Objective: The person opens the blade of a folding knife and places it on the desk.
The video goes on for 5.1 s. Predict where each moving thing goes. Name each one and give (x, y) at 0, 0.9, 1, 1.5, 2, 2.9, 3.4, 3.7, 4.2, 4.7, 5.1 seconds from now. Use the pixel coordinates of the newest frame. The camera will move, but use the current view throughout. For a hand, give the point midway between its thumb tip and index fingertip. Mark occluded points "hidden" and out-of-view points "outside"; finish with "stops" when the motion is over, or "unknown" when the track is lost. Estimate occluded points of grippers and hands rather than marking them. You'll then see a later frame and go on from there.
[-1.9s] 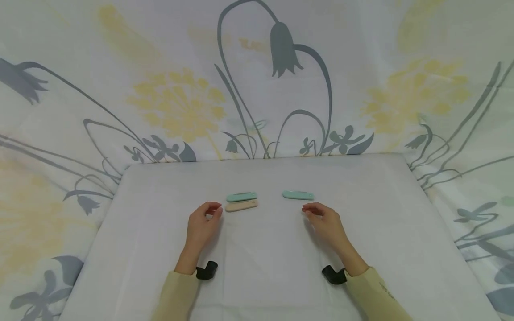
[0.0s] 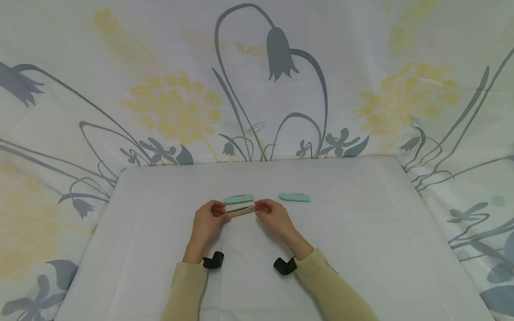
peach folding knife: (240, 211) (255, 215) (256, 215) (259, 219) (260, 226) (269, 231) (271, 231) (271, 235) (269, 237) (267, 235) (261, 231)
left hand: (230, 210) (248, 213) (249, 213) (254, 217) (261, 224) (265, 230) (262, 230) (262, 233) (263, 232) (259, 229) (254, 226)
right hand: (258, 207) (272, 210) (273, 211) (273, 212) (265, 221) (273, 215) (277, 207) (273, 208) (272, 212) (279, 206) (288, 208)

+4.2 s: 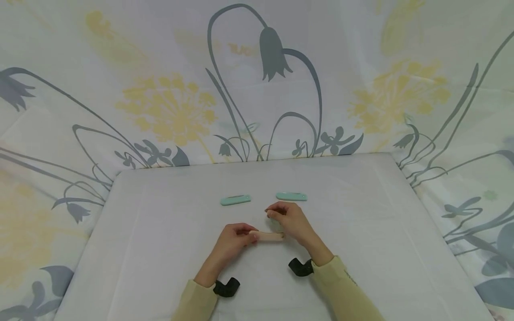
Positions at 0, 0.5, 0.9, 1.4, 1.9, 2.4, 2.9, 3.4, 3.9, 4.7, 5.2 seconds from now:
peach folding knife: (267, 237) (264, 235) (258, 231) (261, 228) (259, 227) (254, 227) stops
left hand: (260, 232) (256, 230) (251, 226) (253, 231) (251, 230) (243, 226) (242, 225) (238, 220) (228, 209) (225, 201) (226, 201)
right hand: (269, 212) (276, 206) (285, 207) (293, 206) (294, 207) (292, 219) (293, 223) (293, 218) (280, 206) (257, 197) (254, 199)

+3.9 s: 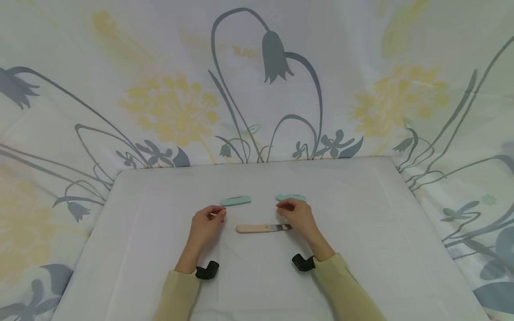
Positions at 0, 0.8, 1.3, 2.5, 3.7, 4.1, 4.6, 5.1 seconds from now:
mint green folding knife: (235, 201) (235, 201) (237, 201) (243, 203) (249, 211) (254, 219) (263, 231) (267, 234)
left hand: (228, 210) (225, 202) (226, 202) (233, 203) (246, 210) (251, 217) (260, 229) (261, 234)
right hand: (279, 208) (257, 198) (254, 200) (261, 198) (259, 205) (259, 213) (268, 225) (273, 217)

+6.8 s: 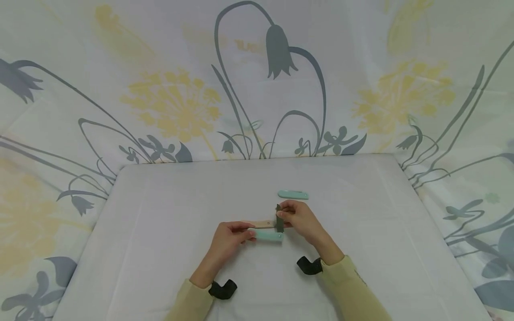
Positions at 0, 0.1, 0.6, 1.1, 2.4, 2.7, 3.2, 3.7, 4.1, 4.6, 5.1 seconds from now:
mint green folding knife: (267, 236) (266, 235) (262, 231) (262, 226) (256, 216) (255, 214) (255, 216) (254, 216) (256, 215) stops
left hand: (257, 229) (256, 228) (252, 225) (252, 224) (244, 216) (243, 213) (242, 213) (242, 214) (243, 213) (253, 199) (274, 189)
right hand: (279, 210) (279, 210) (286, 209) (292, 206) (294, 206) (294, 210) (294, 212) (294, 212) (296, 211) (308, 202) (313, 195)

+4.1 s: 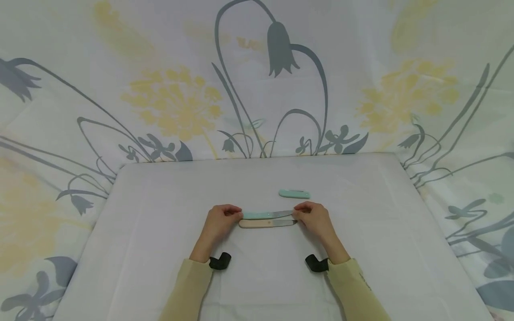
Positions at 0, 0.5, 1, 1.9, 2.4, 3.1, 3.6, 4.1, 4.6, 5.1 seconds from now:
mint green folding knife: (294, 193) (294, 193) (294, 193) (294, 194) (294, 195) (283, 202) (278, 211) (277, 223) (277, 225) (278, 229)
left hand: (244, 212) (254, 198) (275, 188) (280, 190) (279, 191) (273, 198) (270, 206) (270, 219) (269, 222) (269, 228)
right hand: (297, 211) (309, 201) (314, 195) (311, 196) (311, 194) (300, 202) (293, 203) (282, 218) (281, 217) (285, 214)

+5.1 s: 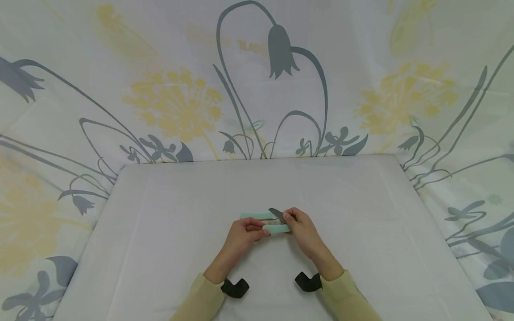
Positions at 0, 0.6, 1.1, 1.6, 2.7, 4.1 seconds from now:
mint green folding knife: (278, 229) (276, 229) (276, 237) (275, 238) (259, 220) (258, 206)
left hand: (269, 229) (266, 226) (266, 230) (265, 229) (248, 213) (248, 201)
right hand: (285, 214) (285, 211) (280, 208) (280, 209) (294, 205) (295, 199)

